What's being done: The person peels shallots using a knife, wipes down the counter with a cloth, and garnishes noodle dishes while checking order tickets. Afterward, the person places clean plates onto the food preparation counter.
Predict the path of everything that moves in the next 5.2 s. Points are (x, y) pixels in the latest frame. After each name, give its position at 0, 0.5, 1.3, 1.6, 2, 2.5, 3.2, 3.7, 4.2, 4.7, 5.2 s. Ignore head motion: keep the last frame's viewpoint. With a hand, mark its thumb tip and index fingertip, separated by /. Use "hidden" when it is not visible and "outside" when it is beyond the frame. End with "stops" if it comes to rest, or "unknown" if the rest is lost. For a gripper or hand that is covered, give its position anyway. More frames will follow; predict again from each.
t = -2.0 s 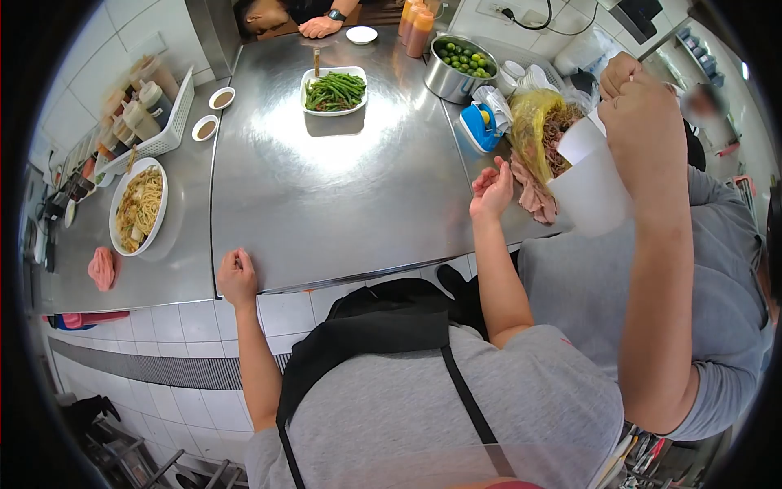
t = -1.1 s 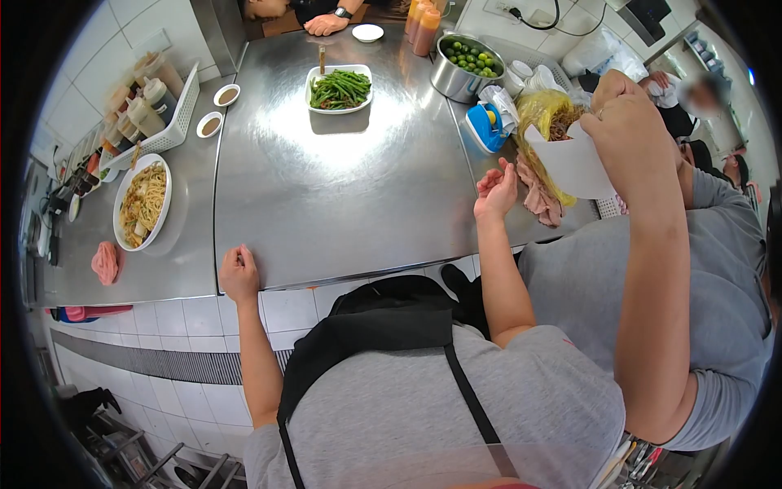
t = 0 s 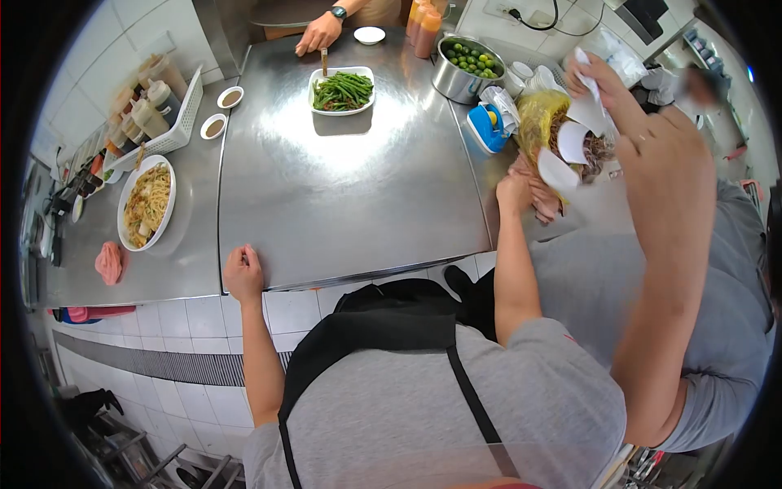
white paper order ticket: hidden (502, 172) (443, 171) (417, 198) (284, 208) (116, 338) (48, 213) hidden hidden hidden hidden
white paper order ticket: hidden hidden (402, 140) (377, 129) (249, 130) (68, 301) (78, 374) (54, 350) (52, 320) hidden (48, 334)
white paper order ticket: hidden (481, 148) (426, 156) (394, 164) (272, 171) (94, 308) (95, 377) (69, 352) (65, 325) (49, 299) (62, 348)
left hand: (247, 243)/(249, 251) (247, 242)/(247, 251) (387, 191)/(388, 191) (354, 154)/(347, 154) (238, 148)/(247, 142) (71, 321)/(76, 320) (81, 384)/(83, 381) (57, 356)/(57, 351) (54, 327)/(55, 322) unknown
right hand: (511, 171)/(517, 168) (523, 165)/(522, 163) (419, 126)/(425, 122) (386, 137)/(388, 133) (310, 189)/(299, 181) (132, 327)/(127, 315) (53, 184)/(54, 179) unknown

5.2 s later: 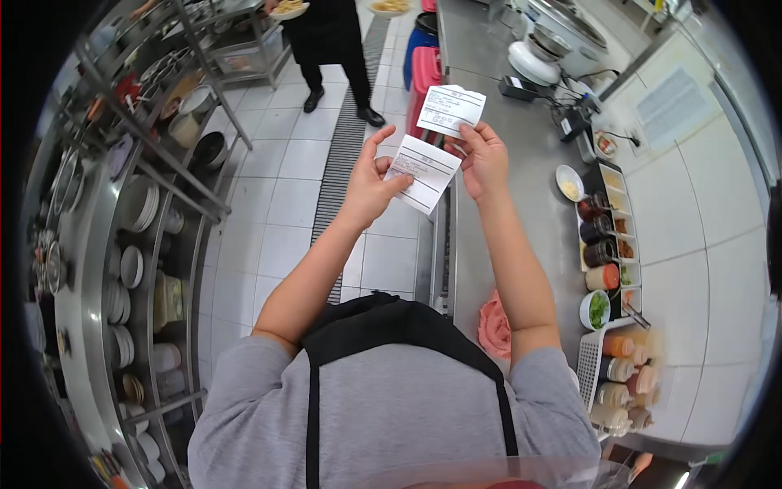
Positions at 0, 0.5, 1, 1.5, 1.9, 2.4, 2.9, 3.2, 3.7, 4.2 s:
white paper order ticket: (451, 110) (470, 135) (520, 83) (526, 137) (532, 147) hidden hidden hidden hidden hidden
white paper order ticket: (422, 174) (354, 212) (344, 228) (333, 228) (346, 231) (351, 230) (405, 215) (379, 179) (445, 207) (479, 353)
white square dish of fried strips: hidden hidden hidden (502, 117) (509, 124) (478, 162) (551, 300) (561, 297) stops
left hand: (411, 177)/(394, 127) (345, 210)/(346, 201) (335, 225)/(336, 217) (322, 227)/(323, 218) (334, 229)/(338, 219) (337, 225)/(344, 215) (366, 196)/(397, 192) (340, 172)/(372, 163) (413, 207)/(434, 192) (489, 331)/(509, 325)
right hand: (462, 124)/(462, 121) (475, 134)/(475, 135) (526, 91)/(526, 92) (516, 142)/(534, 147) (501, 129)/(510, 135) (484, 188)/(489, 180) (546, 314)/(545, 307) (552, 310)/(553, 305) (524, 285)/(529, 275) (480, 374)/(478, 370)

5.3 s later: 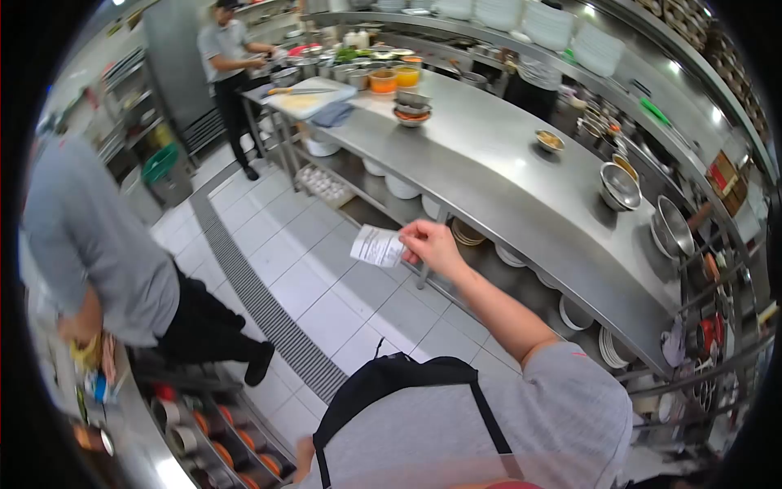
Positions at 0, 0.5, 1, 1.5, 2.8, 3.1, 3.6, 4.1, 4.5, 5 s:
white paper order ticket: (378, 246) (373, 38) outside hidden hidden hidden hidden hidden hidden hidden
left hand: (306, 427)/(300, 427) (268, 332)/(269, 332) (258, 302)/(256, 304) (324, 339)/(327, 344) outside unknown
right hand: (403, 235)/(402, 235) (387, 29)/(388, 31) outside (277, 26)/(275, 29) unknown

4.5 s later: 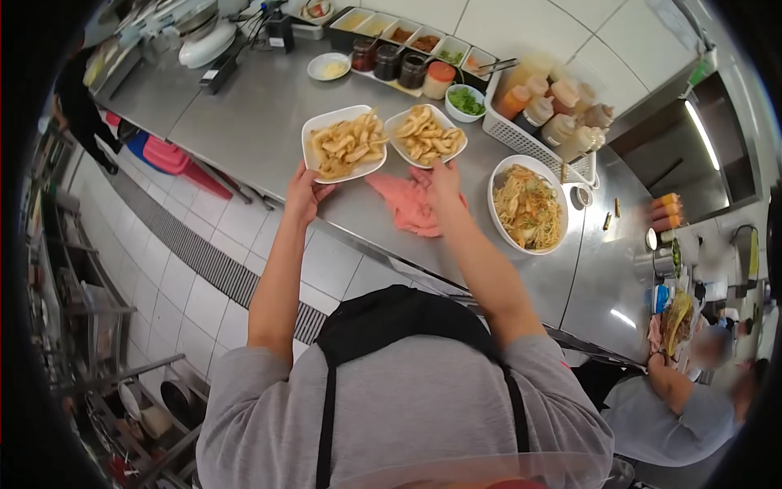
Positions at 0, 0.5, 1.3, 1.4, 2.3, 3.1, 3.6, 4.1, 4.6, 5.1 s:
white square dish of fried strips: (425, 134) (448, 175) (438, 133) stops
white square dish of fried strips: (345, 143) (359, 178) (353, 144) (353, 143) (344, 144) stops
small metal tongs: (496, 66) (496, 66) (496, 66) (496, 66) (486, 49) (362, 128) (407, 107) (454, 119) (491, 62) (498, 64)
left hand: (316, 171)/(316, 154) (318, 200)/(329, 186) (338, 167)/(328, 156) (335, 167)/(325, 155) (321, 167)/(309, 168) (323, 168)/(312, 163) (306, 189)/(303, 183) (283, 229)/(281, 222) (294, 226)/(294, 220) (333, 169)/(319, 159)
right hand: (431, 155)/(439, 146) (474, 198)/(469, 184) (454, 156)/(454, 149) (453, 156)/(456, 148) (496, 52)/(499, 42) (379, 127)/(372, 110) (416, 96)/(421, 91) (471, 110)/(476, 109) (498, 62)/(505, 47) (464, 169)/(457, 173)

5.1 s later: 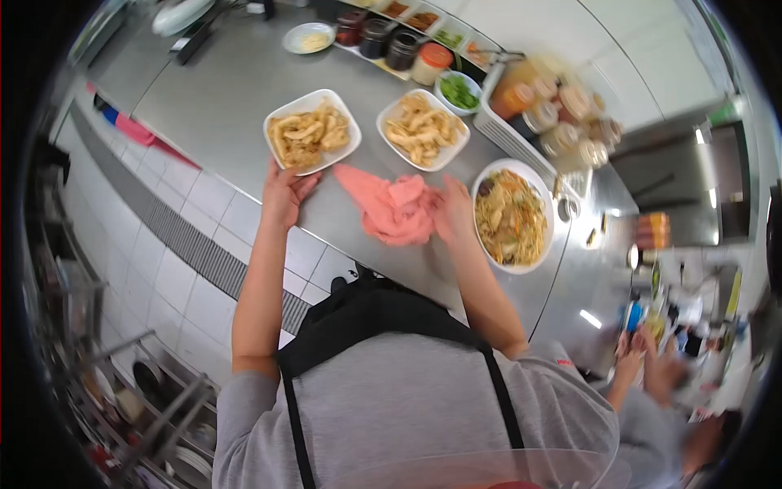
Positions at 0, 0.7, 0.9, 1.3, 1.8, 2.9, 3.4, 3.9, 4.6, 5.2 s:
white square dish of fried strips: (423, 130) (552, 243) (591, 290) (608, 295) stops
white square dish of fried strips: (312, 132) (380, 233) (498, 281) (562, 283) (568, 277) (568, 277) (568, 277) (568, 277) (598, 288) (614, 307)
wooden clothespin: (604, 222) (604, 222) (604, 222) (604, 222) (604, 222) (619, 273) stops
wooden clothespin: (591, 236) (591, 236) (591, 236) (591, 236) (591, 236) (591, 236) (601, 245) (592, 255) (602, 259) (604, 240)
left hand: (295, 165)/(282, 149) (338, 272)/(329, 222) (473, 310)/(473, 268) (554, 301)/(552, 273) (540, 286)/(539, 274) (545, 290)/(547, 285) (545, 290)/(547, 286) (549, 288)/(548, 274) (563, 283)/(556, 271) (555, 296)/(547, 283)
right hand: (447, 174)/(438, 176) (563, 283)/(553, 273) (591, 315)/(586, 307) (608, 313)/(601, 311) (604, 223)/(605, 223) (627, 253)/(630, 249) (609, 236)/(608, 228) (634, 304)/(635, 299) (616, 254)/(618, 248) (576, 212)/(580, 205)

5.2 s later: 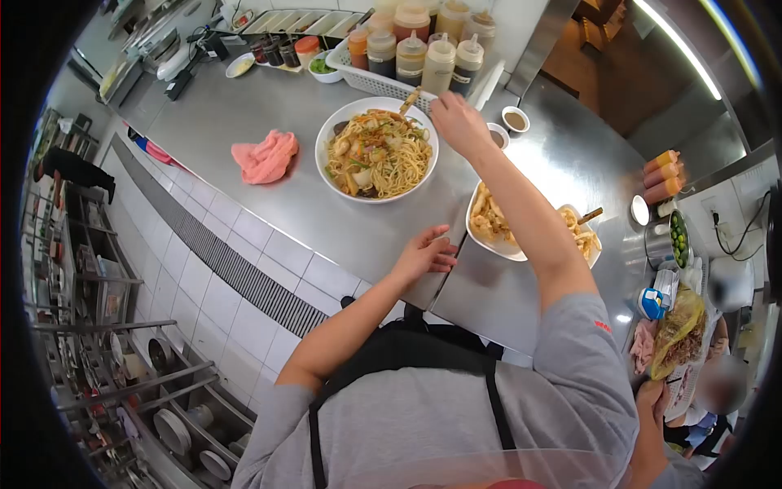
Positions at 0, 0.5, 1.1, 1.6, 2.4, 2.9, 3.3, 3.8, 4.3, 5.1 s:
white square dish of fried strips: (577, 238) (577, 238) (577, 238) (603, 211) (618, 200) stops
white square dish of fried strips: (491, 222) (491, 222) (525, 218) (560, 175) (556, 158) stops
wooden clothespin: (590, 216) (590, 216) (590, 216) (614, 183) (630, 176) stops
wooden clothespin: (503, 145) (471, 107) (535, 186) (575, 154) hidden hidden hidden (581, 142) stops
white printed order slip: hidden hidden hidden hidden hidden hidden hidden outside (439, 237) (705, 292)
white printed order slip: hidden hidden hidden hidden hidden hidden hidden (347, 16) (431, 256) (521, 276)
left hand: (446, 236)/(446, 226) (443, 242)/(447, 235) (479, 226)/(473, 205) (535, 175)/(531, 163) (254, 176)/(235, 164) (269, 180)/(242, 169) (269, 182)/(244, 169) (263, 180)/(236, 169) (415, 250)/(382, 201) (516, 284)/(526, 273)
right hand: (437, 116)/(438, 106) (488, 101)/(483, 92) (606, 278)/(621, 272) (611, 240)/(611, 235) (606, 53)/(608, 46) unknown

